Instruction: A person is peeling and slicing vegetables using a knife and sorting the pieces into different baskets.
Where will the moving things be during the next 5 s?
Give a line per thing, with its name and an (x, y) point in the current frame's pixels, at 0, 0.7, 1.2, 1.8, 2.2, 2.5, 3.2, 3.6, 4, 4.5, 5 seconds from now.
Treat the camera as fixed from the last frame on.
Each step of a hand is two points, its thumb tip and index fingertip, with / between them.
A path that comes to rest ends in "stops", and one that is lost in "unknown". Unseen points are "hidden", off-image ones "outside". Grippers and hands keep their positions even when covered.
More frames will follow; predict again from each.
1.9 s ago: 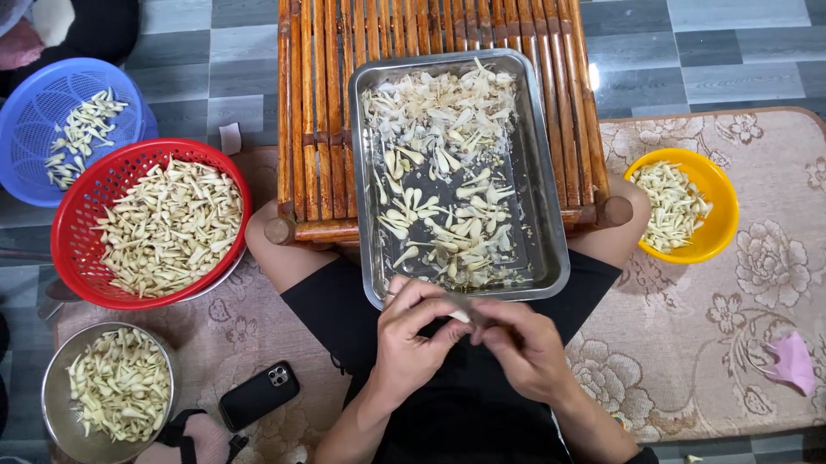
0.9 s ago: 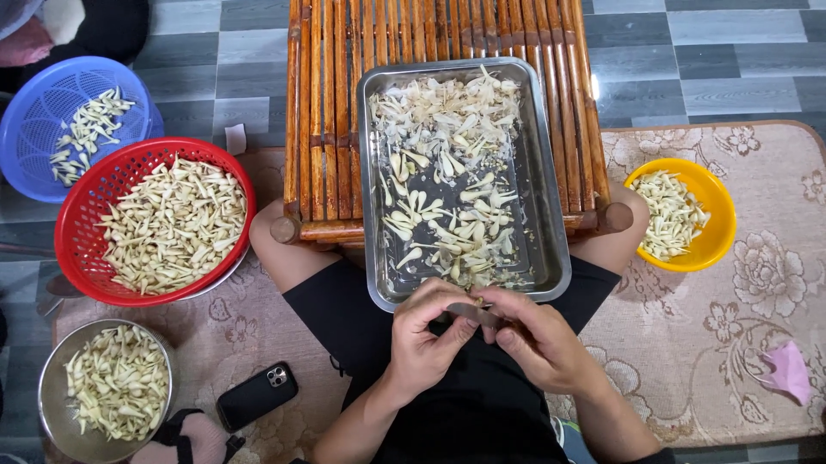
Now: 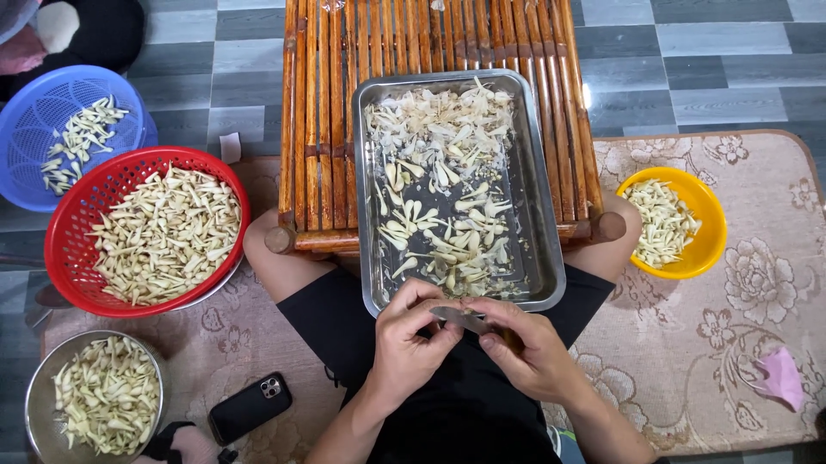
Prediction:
small knife with yellow handle: (485, 327) (470, 317) (472, 297) (517, 299) (497, 328) (496, 327) (495, 334) (560, 336) (714, 258) (710, 306) (465, 329)
small white scallion bulb: (460, 313) (447, 305) (451, 302) (432, 289) (426, 297) (436, 296) (442, 306) (509, 329) hidden hidden hidden
left hand: (459, 324)/(463, 308) (453, 320)/(454, 311) (458, 311)/(456, 303) (422, 286)/(427, 265) (417, 302)/(415, 268) (429, 300)/(428, 263) (458, 319)/(440, 302) (501, 342)/(497, 328) (376, 224)/(385, 215) (363, 233)/(380, 222) (443, 306)/(435, 296)
right hand: (486, 342)/(468, 306) (471, 330)/(462, 301) (473, 316)/(465, 277) (514, 312)/(505, 271) (492, 341)/(478, 297) (493, 339)/(474, 292) (493, 346)/(481, 298) (533, 329)/(533, 322) (707, 242)/(724, 243) (708, 290)/(716, 263) (470, 346)/(460, 297)

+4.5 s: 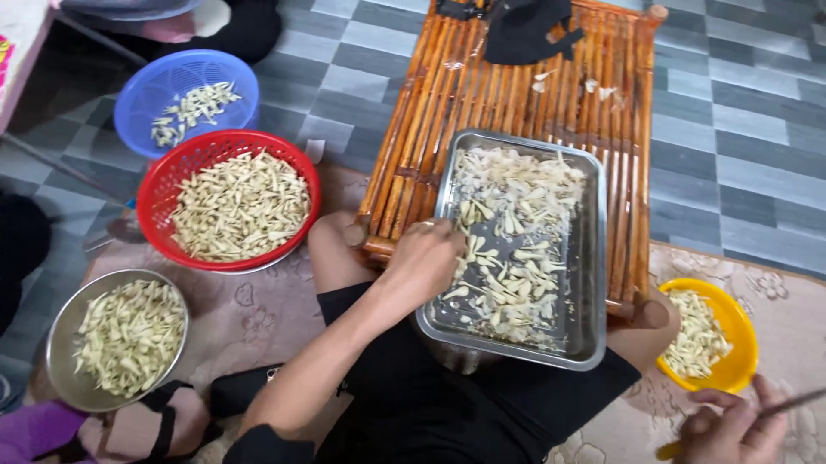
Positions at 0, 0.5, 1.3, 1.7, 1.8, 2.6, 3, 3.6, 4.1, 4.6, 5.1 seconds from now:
small knife with yellow handle: (749, 419) (514, 368) (521, 372) (517, 370) (517, 367) (532, 347) (567, 346) (563, 359) (536, 358) (536, 368) (555, 350)
small white scallion bulb: hidden (499, 332) (497, 333) (495, 334) (496, 333) (519, 330) (505, 330) (497, 325) (514, 337) (507, 342) (511, 337)
left hand: (436, 255)/(453, 250) (502, 339)/(497, 328) (501, 354)/(498, 320) (508, 349)/(491, 323) (510, 348)/(492, 322) (526, 344)/(510, 315) (512, 346)/(492, 322) (507, 338)/(488, 305) (521, 343)/(524, 330) (514, 356)/(517, 340) (520, 345)/(522, 340)
right hand: (749, 402)/(761, 379) (514, 385)/(517, 337) (514, 386)/(511, 344) (513, 383)/(511, 344) (513, 380)/(511, 341) (535, 359)/(534, 337) (555, 350)/(572, 324) (550, 370)/(555, 323) (537, 381)/(531, 335) (535, 385)/(525, 345) (543, 362)/(542, 319)

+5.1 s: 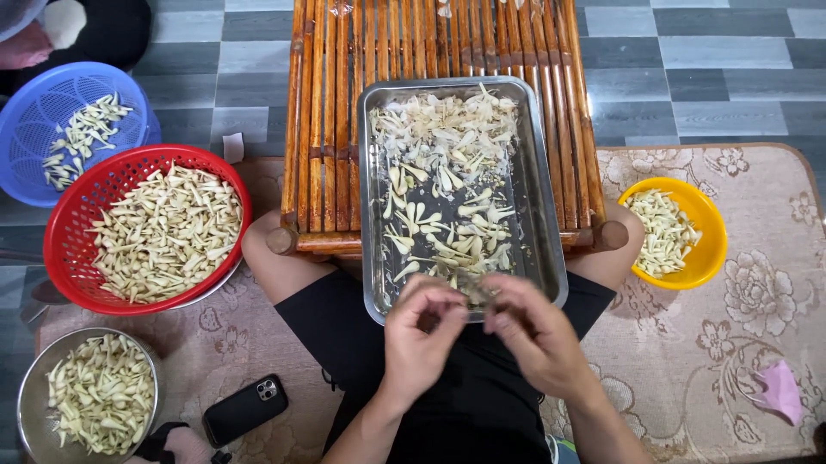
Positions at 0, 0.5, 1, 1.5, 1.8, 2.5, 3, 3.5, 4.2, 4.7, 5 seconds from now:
small knife with yellow handle: (501, 307) (497, 328) (472, 321) (473, 311) (475, 313) (485, 322) (501, 308) (471, 335) (477, 340) (470, 329) (471, 318)
left hand: (466, 311)/(465, 306) (448, 304)/(451, 290) (452, 305)/(452, 289) (460, 305)/(456, 290) (459, 305)/(455, 288) (447, 295)/(456, 274) (452, 319)/(435, 301) (447, 321)/(439, 310) (447, 319)/(439, 308) (440, 312)/(436, 300) (447, 306)/(444, 295)
right hand: (492, 321)/(481, 278) (496, 339)/(480, 291) (477, 342)/(460, 295) (474, 330)/(461, 294) (479, 326)/(464, 293) (491, 319)/(470, 285) (500, 316)/(483, 269) (475, 354)/(453, 314) (478, 355)/(457, 312) (474, 342)/(453, 310) (480, 340)/(459, 302)

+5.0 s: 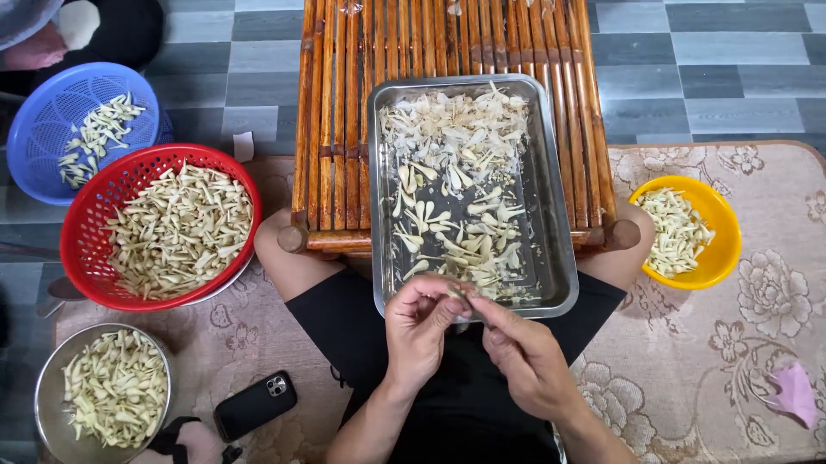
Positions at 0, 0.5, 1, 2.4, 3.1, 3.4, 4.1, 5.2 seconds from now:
small knife with yellow handle: (483, 318) (511, 293) (490, 329) (474, 322) (470, 319) (469, 322) (496, 295) (473, 320)
small white scallion bulb: (462, 302) (461, 293) (452, 297) (448, 289) (448, 287) (448, 289) (449, 294) (450, 286)
left hand: (459, 305)/(456, 295) (455, 299)/(455, 289) (458, 309)/(455, 293) (445, 300)/(436, 292) (441, 298)/(434, 292) (439, 298)/(432, 296) stops
right hand: (491, 340)/(471, 302) (509, 302)/(500, 254) (497, 346)/(469, 306) (474, 341)/(460, 291) (473, 337)/(457, 291) (469, 338)/(457, 284) (498, 307)/(484, 261) (478, 337)/(461, 288)

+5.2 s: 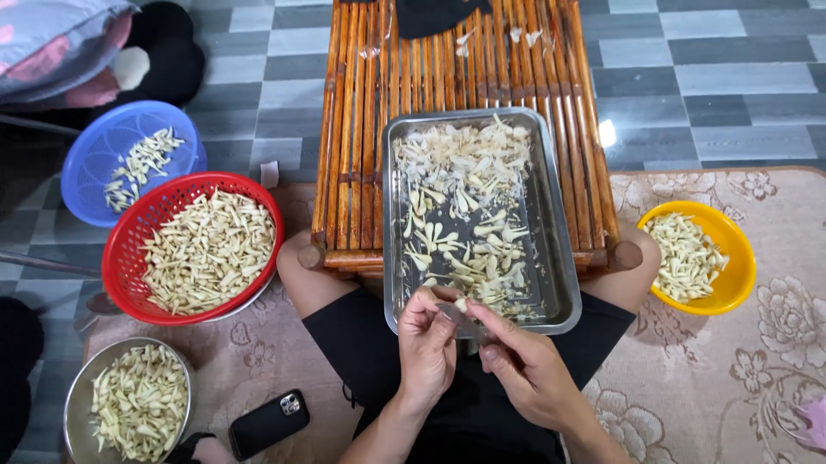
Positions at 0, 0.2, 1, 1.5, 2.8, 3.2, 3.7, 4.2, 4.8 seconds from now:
small knife with yellow handle: (481, 336) (486, 333) (492, 324) (467, 332) (502, 336) (522, 312) (524, 333) (733, 286) (563, 339)
small white scallion bulb: (460, 304) (462, 303) (451, 302) (443, 302) (480, 311) (473, 303) (488, 320) hidden hidden
left hand: (452, 313)/(443, 318) (456, 316)/(446, 318) (443, 307)/(431, 313) (434, 310)/(422, 311) (484, 328)/(461, 326) (472, 313)/(456, 312) (486, 329)/(473, 318) (408, 204)/(406, 185) (464, 289)/(469, 281)
right hand: (487, 354)/(470, 306) (490, 354)/(473, 307) (497, 339)/(480, 293) (472, 352)/(455, 303) (506, 356)/(494, 311) (521, 326)/(509, 278) (496, 341)/(491, 308) (731, 274)/(755, 244) (558, 352)/(539, 331)

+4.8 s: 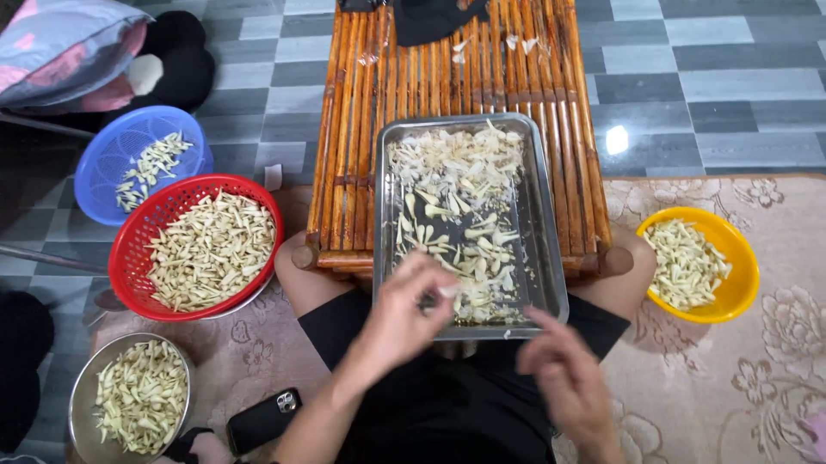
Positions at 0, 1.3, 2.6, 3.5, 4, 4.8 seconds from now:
small knife with yellow handle: (547, 351) (471, 385) (492, 377) (513, 384) (517, 373) (485, 374)
small white scallion bulb: (447, 293) (444, 353) (476, 376) (468, 362) (468, 365) (449, 352)
left hand: (450, 298)/(453, 291) (443, 363)/(443, 350) (484, 389)/(461, 360) (472, 369)/(456, 355) (482, 372)/(478, 356) (462, 364)/(457, 350)
right hand: (541, 364)/(524, 342) (468, 399)/(458, 360) (488, 392)/(485, 361) (483, 391)/(482, 360) (485, 365)/(488, 358) (483, 387)/(468, 350)

